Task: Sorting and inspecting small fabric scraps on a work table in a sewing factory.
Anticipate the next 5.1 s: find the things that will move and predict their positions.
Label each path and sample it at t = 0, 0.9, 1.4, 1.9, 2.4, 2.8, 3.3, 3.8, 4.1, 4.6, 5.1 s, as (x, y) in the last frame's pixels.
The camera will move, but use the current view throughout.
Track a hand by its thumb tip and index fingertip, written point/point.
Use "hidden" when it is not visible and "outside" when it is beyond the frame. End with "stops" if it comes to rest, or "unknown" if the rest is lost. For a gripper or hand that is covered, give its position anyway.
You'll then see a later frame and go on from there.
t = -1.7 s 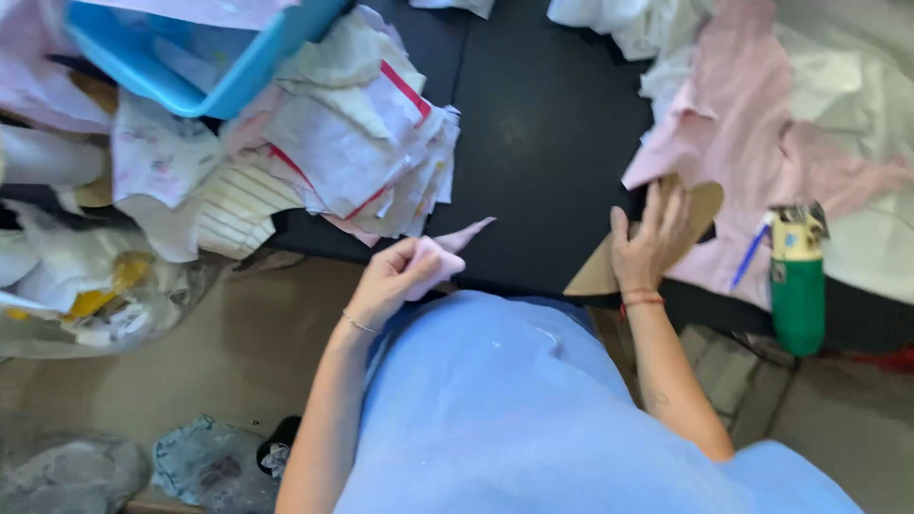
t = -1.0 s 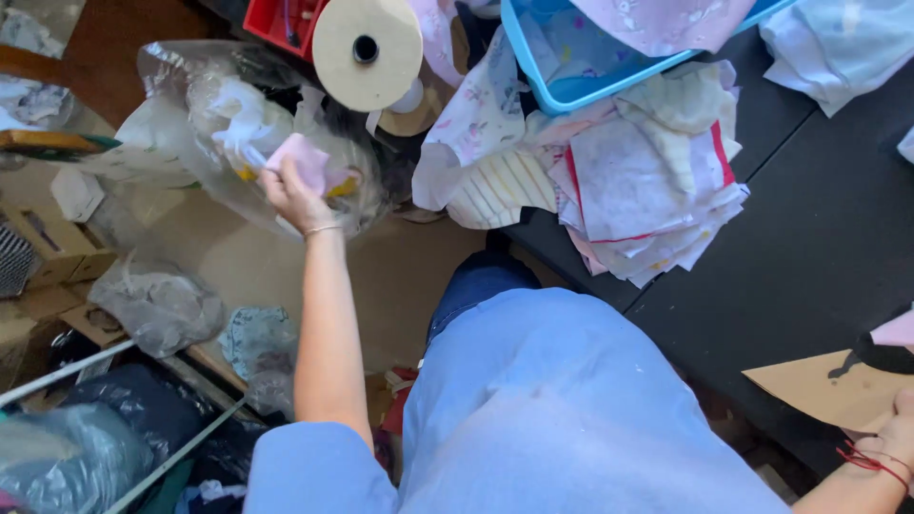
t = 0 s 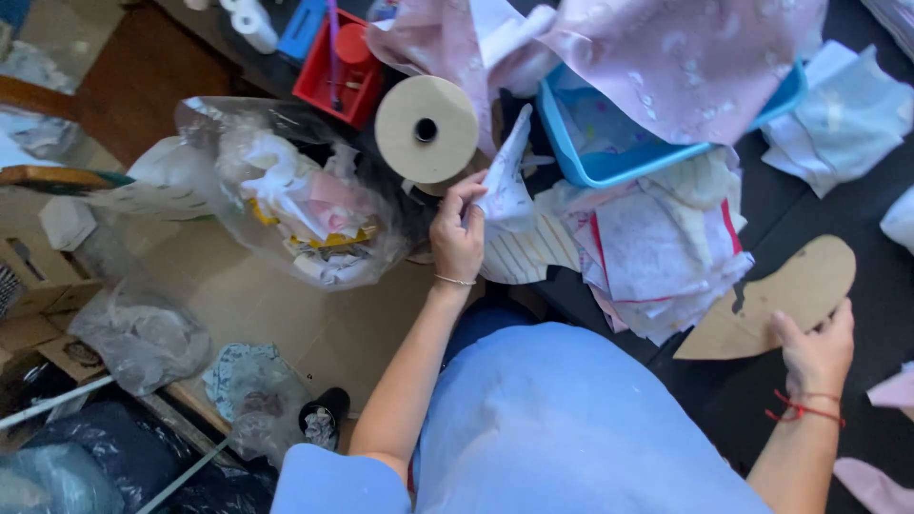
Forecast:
curved brown cardboard template: (778, 300) (876, 279) stops
white scrap with pink and grey print: (506, 178) (683, 271) (727, 311) (801, 345) (791, 365) (814, 369) (796, 370) (795, 342) (778, 323) (847, 317) (847, 317)
white scrap with grey crown print: hidden hidden hidden hidden hidden hidden hidden hidden (687, 176) (649, 211) (654, 226)
left hand: (476, 202)/(484, 191) (638, 302)/(682, 247) (670, 327)/(715, 294) (713, 343)/(722, 313) (723, 356)/(719, 277) (743, 366)/(739, 331) (727, 358)/(707, 347) (651, 355)/(655, 349) (606, 286)/(610, 279) (641, 253)/(632, 256) (651, 297)/(640, 293)
right hand: (775, 316)/(812, 295) (784, 298)/(770, 278) (773, 325)/(769, 287) (855, 334)/(862, 320) (847, 384)/(851, 348) (863, 360)/(869, 349) (872, 343)/(838, 334) (872, 301)/(869, 313) (820, 291)/(860, 273) (702, 285)/(696, 267) (673, 257)/(679, 238)

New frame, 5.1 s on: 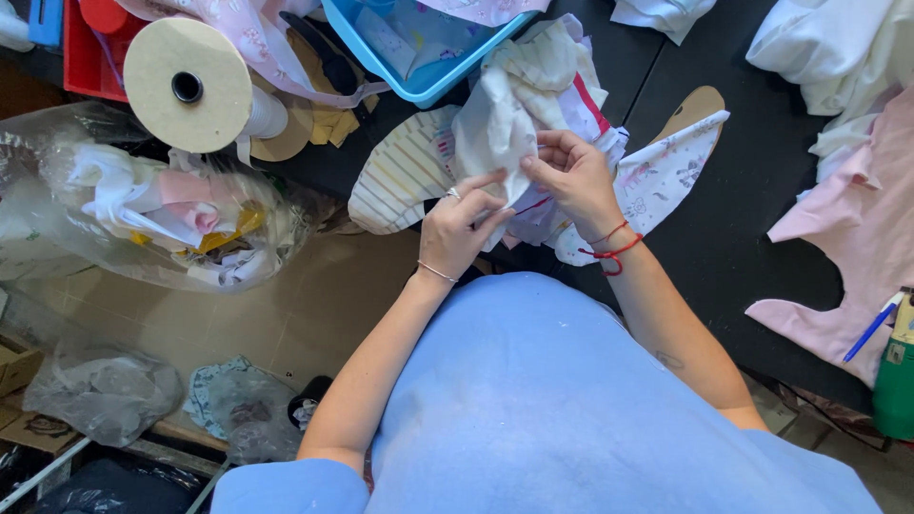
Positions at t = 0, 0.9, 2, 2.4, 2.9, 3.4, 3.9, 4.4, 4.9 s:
white scrap with grey crown print: (496, 131) (444, 188) (506, 145) (463, 171) (493, 151) (511, 129) (495, 134) (489, 147) (504, 177)
plain off-white fabric square: hidden hidden hidden hidden hidden (449, 180) (406, 158) stops
left hand: (511, 208)/(499, 208) (453, 213)/(454, 201) (543, 202)/(530, 192) (365, 213)/(374, 188) (466, 188)/(454, 169) (418, 178)/(411, 179) (375, 177)/(340, 148) (429, 143)/(427, 130) (473, 181)/(483, 144)
right hand: (522, 159)/(528, 136) (456, 220)/(461, 157) (567, 182)/(570, 161) (582, 161)/(580, 149) (548, 171)/(542, 155) (548, 165)/(539, 154) (516, 169)/(519, 164) (482, 231)/(475, 228) (590, 152)/(555, 132)

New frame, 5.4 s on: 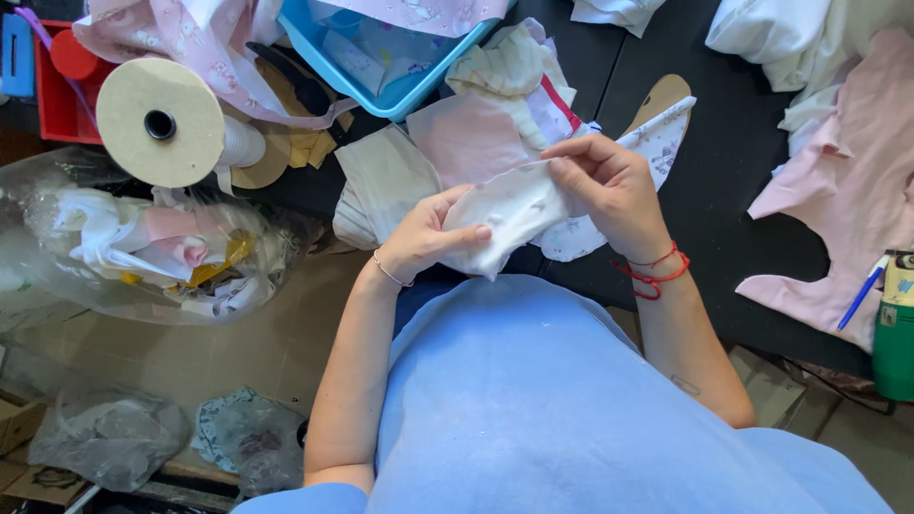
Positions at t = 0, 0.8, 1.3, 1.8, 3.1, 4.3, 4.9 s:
white scrap with grey crown print: (511, 214) (540, 185) (540, 189) (531, 159) (590, 204) (634, 179) (634, 179)
pale pink fabric square: (464, 138) (464, 138) (464, 138) (464, 138) (464, 138) (408, 156) (377, 171)
left hand: (493, 232)/(500, 202) (482, 225)/(441, 227) (472, 230)/(445, 224) (440, 200)/(452, 182) (525, 225)/(514, 190) (369, 163)/(385, 160) (364, 195)/(336, 175)
right hand: (554, 161)/(548, 150) (622, 139)/(611, 139) (624, 137)/(613, 137) (603, 118)/(595, 118) (626, 223)/(629, 208) (580, 169)/(575, 149) (560, 183)/(551, 169)

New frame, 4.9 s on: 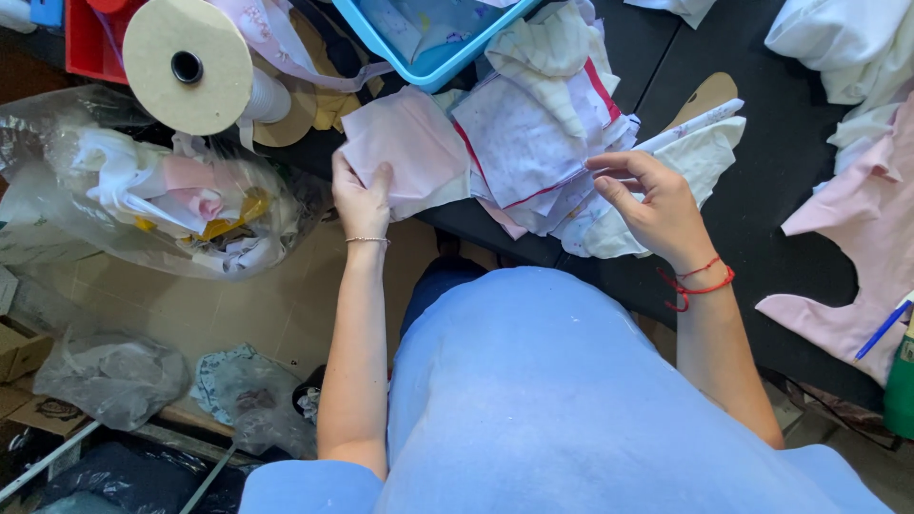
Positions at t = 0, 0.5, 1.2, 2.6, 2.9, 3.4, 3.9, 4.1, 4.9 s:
cream striped fabric scrap: (543, 57) (543, 57) (543, 57) (593, 204) (575, 170) (541, 185) (638, 126) (642, 128) (650, 86)
white scrap with colourful spots: (426, 26) (426, 26) (426, 26) (426, 26) (426, 26) (426, 26) (426, 26) (426, 26) (472, 7)
lilac fabric with red edge: (521, 143) (521, 143) (530, 134) (518, 122) stops
left hand: (387, 167)/(361, 143) (559, 205)/(556, 127) (498, 155)/(503, 151) (544, 221)/(525, 214) (539, 173)/(542, 160) (532, 159)/(541, 144) (456, 4)/(452, 27) outside outside
right hand: (594, 176)/(586, 159) (578, 158)/(585, 129) (586, 82)/(596, 47) (655, 151)/(651, 146) (645, 119)/(648, 114) (597, 156)/(627, 96) (668, 124)/(669, 127) (674, 114)/(673, 117) (674, 55)/(683, 62)

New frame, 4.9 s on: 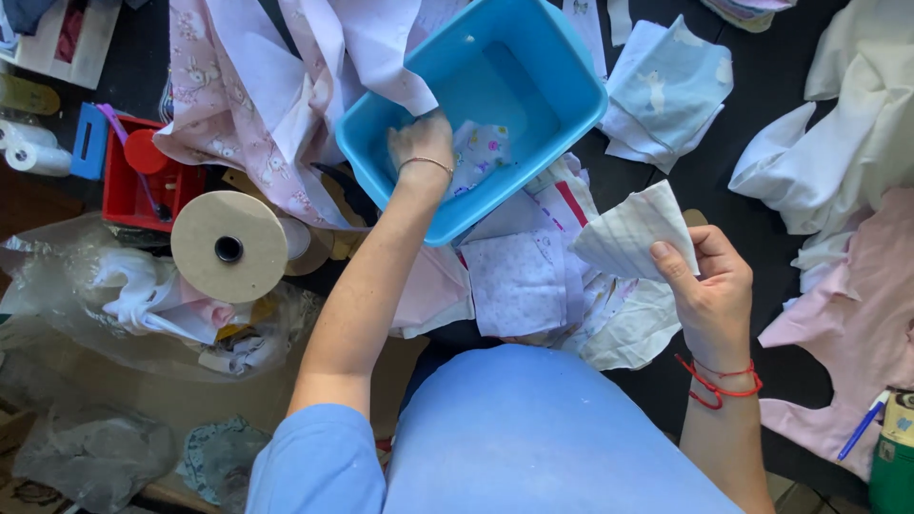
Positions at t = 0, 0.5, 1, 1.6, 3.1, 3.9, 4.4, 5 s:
cream striped fabric scrap: (636, 236) (587, 162) (489, 179) stops
white scrap with colourful spots: (474, 151) (415, 190) (492, 307) (547, 305) (563, 339) (571, 332) (496, 147) (501, 122)
left hand: (432, 142)/(438, 126) (408, 205)/(402, 179) (507, 349)/(499, 314) (536, 353)/(514, 312) (590, 431)/(560, 406) (547, 391)/(549, 361) (458, 154)/(466, 127) (548, 318)/(539, 300)
right hand: (657, 247)/(665, 249) (631, 164)/(644, 134) (524, 334)/(518, 269) (574, 350)/(583, 346) (641, 464)/(587, 371) (623, 404)/(618, 384) (653, 375)/(640, 381) (566, 318)/(576, 301)

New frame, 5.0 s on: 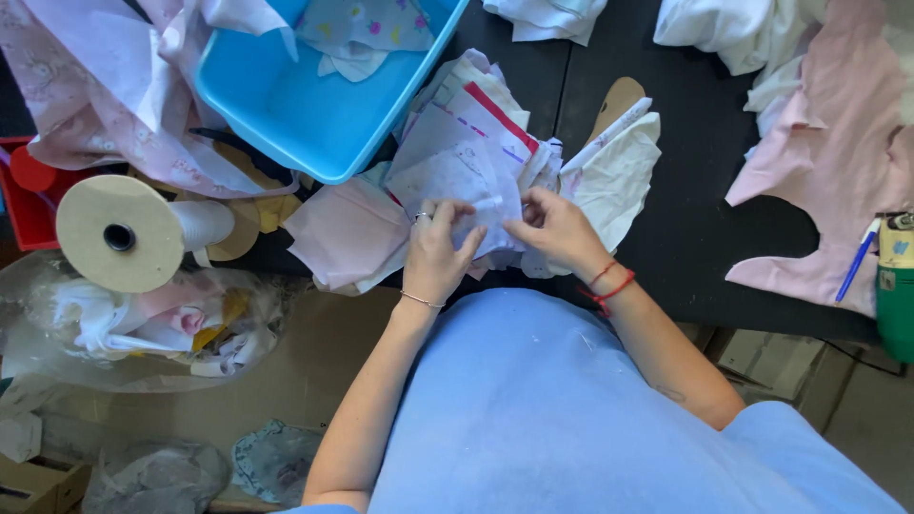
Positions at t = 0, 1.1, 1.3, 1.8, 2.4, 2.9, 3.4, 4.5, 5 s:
lilac fabric with red edge: (464, 193) (473, 210) (475, 208) (458, 204) (465, 209) (405, 250) (353, 245) (328, 207) (328, 207)
purple patterned fabric piece: (457, 136) (457, 136) (457, 136) (457, 136) (457, 136) (457, 136) (457, 136) (392, 217) (319, 251)
left hand: (485, 230)/(471, 214) (454, 220)/(455, 217) (466, 218)/(464, 211) (422, 219)/(425, 217) (458, 223)/(448, 211) (411, 237)/(405, 234) (338, 256)/(323, 234) (357, 264)/(331, 243) (331, 271)/(274, 227)
right hand: (505, 225)/(514, 207) (505, 222)/(515, 189) (503, 223)/(504, 201) (495, 222)/(497, 213) (480, 236)/(480, 200) (476, 261)/(465, 272) (508, 209)/(512, 173) (491, 175)/(492, 167) (498, 176)/(514, 145)

